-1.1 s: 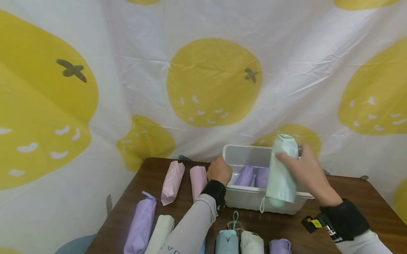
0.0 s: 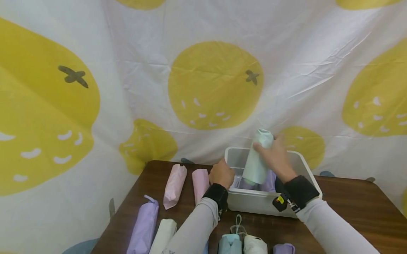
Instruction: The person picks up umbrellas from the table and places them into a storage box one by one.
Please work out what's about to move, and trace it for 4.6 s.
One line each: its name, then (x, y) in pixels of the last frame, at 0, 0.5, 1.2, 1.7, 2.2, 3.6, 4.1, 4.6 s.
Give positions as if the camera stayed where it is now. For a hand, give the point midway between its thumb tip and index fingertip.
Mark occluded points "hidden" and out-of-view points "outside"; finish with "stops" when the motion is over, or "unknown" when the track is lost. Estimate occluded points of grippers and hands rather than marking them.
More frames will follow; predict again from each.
mint green folded umbrella: (258, 158) (248, 163) (242, 166) (240, 167) (239, 168) hidden hidden hidden
right hand: (256, 139) (246, 143) (239, 150) (237, 152) (236, 151) unknown

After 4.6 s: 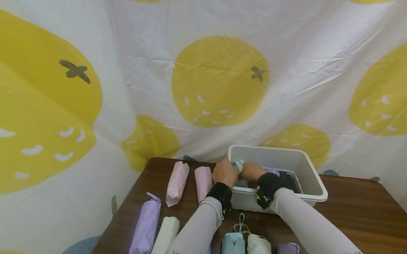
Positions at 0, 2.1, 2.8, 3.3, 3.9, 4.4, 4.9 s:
lavender folded umbrella: (288, 250) (288, 250) hidden hidden (293, 234) (300, 192) (304, 171)

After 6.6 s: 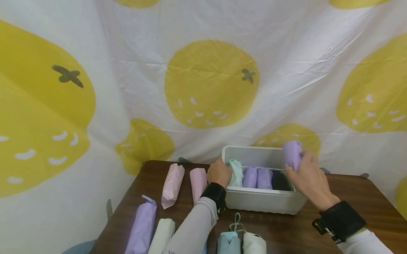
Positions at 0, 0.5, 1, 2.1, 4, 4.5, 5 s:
lavender folded umbrella: (293, 158) (289, 158) (285, 161) (284, 170) hidden (282, 173) (282, 173)
right hand: (286, 159) (283, 159) (278, 161) (278, 169) unknown

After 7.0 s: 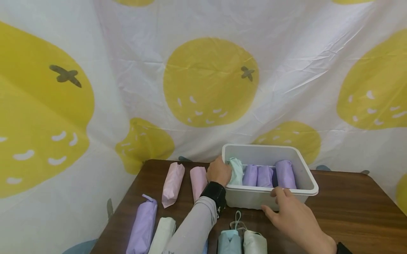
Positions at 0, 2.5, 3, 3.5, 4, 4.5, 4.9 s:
cream folded umbrella: (255, 244) (255, 244) (255, 242) (255, 240) (258, 235) (263, 227) (268, 219)

